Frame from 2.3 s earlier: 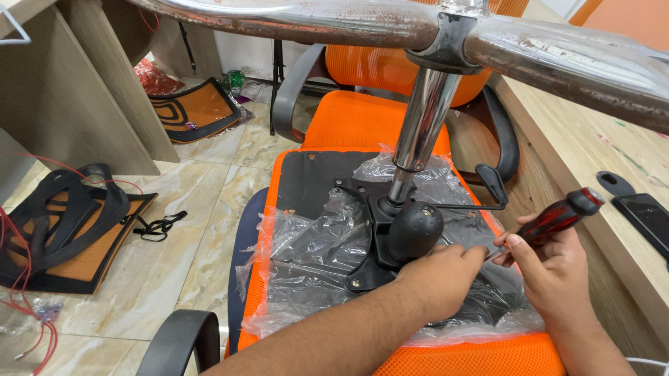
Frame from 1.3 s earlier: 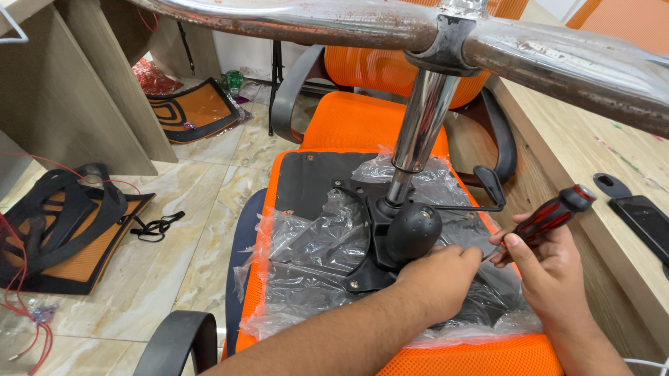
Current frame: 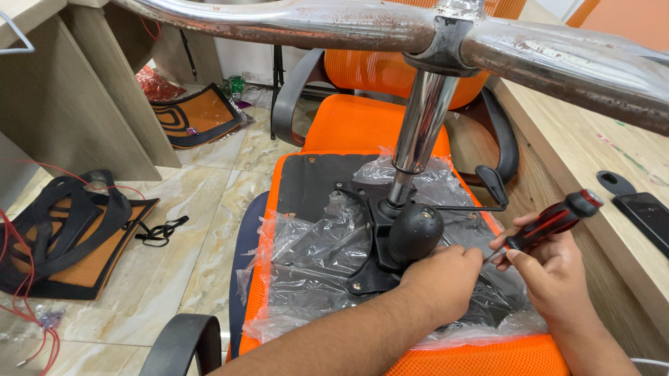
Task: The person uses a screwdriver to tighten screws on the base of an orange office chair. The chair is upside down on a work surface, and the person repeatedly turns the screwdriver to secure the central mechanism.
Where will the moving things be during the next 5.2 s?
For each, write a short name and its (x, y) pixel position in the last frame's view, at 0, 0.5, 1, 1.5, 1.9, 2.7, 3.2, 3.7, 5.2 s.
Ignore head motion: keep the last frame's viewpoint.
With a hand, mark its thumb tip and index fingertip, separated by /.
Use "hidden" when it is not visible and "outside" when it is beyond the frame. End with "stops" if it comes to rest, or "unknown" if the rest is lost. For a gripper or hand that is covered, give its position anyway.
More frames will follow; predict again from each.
right hand: (514, 253)/(521, 221) (503, 238)/(512, 221) (510, 231)/(507, 220) (506, 232)/(512, 218) (506, 238)/(520, 227) (514, 242)/(516, 215) (513, 247)/(509, 223) (510, 246)/(507, 222) (497, 244)/(504, 233)

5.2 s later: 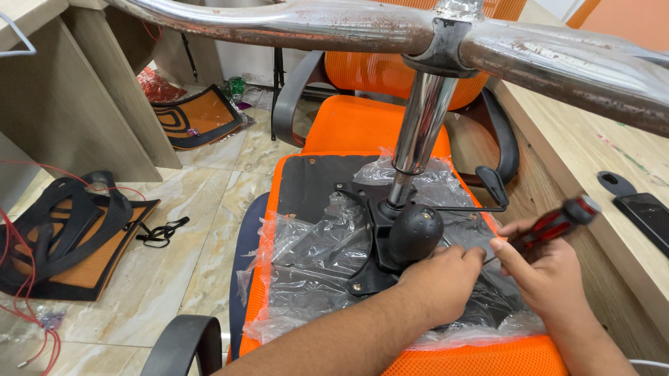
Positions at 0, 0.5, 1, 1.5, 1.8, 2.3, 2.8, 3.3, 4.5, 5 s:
red and black screwdriver: (538, 232) (530, 224) (532, 225) (531, 221) (534, 219) (541, 223) (537, 221) (536, 221) (541, 229) (531, 220)
right hand: (496, 244)/(502, 233) (499, 243)/(496, 225) (500, 245)/(504, 225) (510, 240)/(510, 216) (512, 233)/(512, 220) (519, 229)/(516, 221) (509, 232)/(511, 229) (511, 230)/(511, 227) (518, 243)/(511, 219) (518, 244)/(510, 218)

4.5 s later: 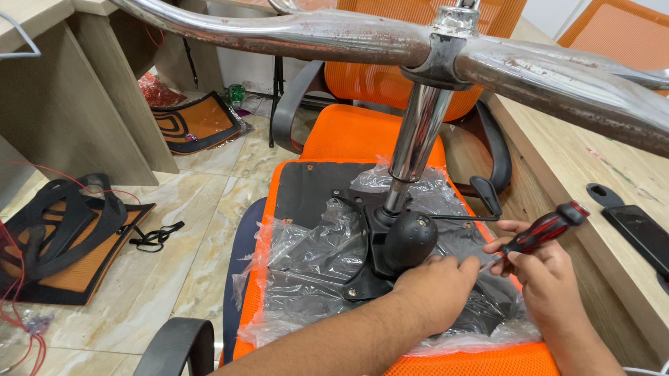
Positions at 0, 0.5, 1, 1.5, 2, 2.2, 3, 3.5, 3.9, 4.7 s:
red and black screwdriver: (531, 237) (521, 229) (524, 233) (527, 233) (527, 232) (529, 230) (485, 238) (457, 263) (462, 254) (460, 269)
left hand: (452, 296)/(464, 273) (456, 293)/(467, 267) (451, 297)/(466, 266) (453, 295)/(466, 269) (451, 298)/(465, 268) (451, 301)/(465, 271) (463, 257)/(462, 244) (445, 221)/(431, 215) (413, 203)/(407, 224) (413, 202)/(408, 223)
right hand: (509, 251)/(503, 228) (509, 252)/(501, 227) (511, 252)/(504, 229) (507, 253)/(501, 232) (505, 254)/(498, 233) (501, 252)/(504, 227) (475, 255)/(484, 231) (457, 277)/(458, 257) (465, 263)/(466, 244) (456, 281)/(461, 260)

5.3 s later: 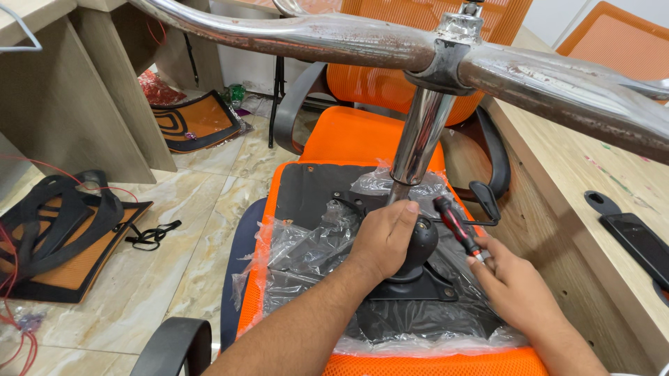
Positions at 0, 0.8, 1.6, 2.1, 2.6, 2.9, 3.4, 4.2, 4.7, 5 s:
red and black screwdriver: (467, 242) (471, 239) (478, 234) (457, 266) (455, 273) (458, 260) (456, 270) stops
right hand: (471, 262)/(479, 248) (470, 259)/(481, 245) (473, 255)/(484, 240) (456, 278)/(463, 261) (456, 285)/(461, 266) (459, 279)/(468, 259) (459, 288)/(465, 270) (457, 288)/(463, 271) (455, 286)/(462, 270) (456, 282)/(462, 269)

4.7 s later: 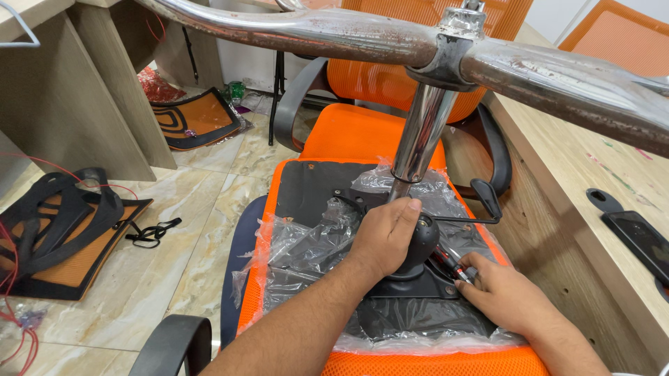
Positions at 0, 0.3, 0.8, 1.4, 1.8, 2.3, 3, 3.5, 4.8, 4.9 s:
red and black screwdriver: (456, 270) (457, 269) (514, 229) (567, 231) (506, 230) (528, 214) (566, 265) (536, 259) (481, 270) (481, 270)
right hand: (456, 285)/(463, 268) (457, 281)/(463, 267) (505, 247)/(518, 238) (535, 245)/(550, 236) (481, 253)/(485, 249) (521, 239)/(521, 232) (603, 253)/(540, 242) (554, 233)/(514, 242) (455, 271)/(462, 255) (456, 272)/(462, 256)

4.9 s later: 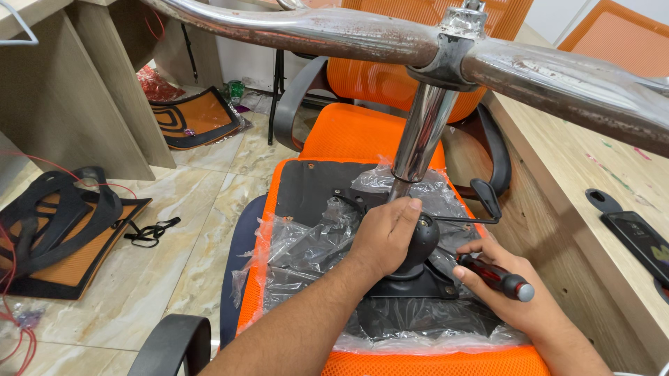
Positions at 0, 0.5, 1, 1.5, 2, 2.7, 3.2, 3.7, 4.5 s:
red and black screwdriver: (481, 269) (478, 270) (498, 266) (486, 271) (488, 267) (517, 260) (492, 269) (501, 263) (493, 264)
right hand: (455, 271)/(462, 256) (452, 274)/(461, 254) (470, 261)/(486, 228) (459, 267)/(452, 261) (464, 264)/(460, 257) (489, 250)/(510, 224) (464, 264)/(463, 263) (480, 255)/(478, 240) (470, 258)/(465, 259)

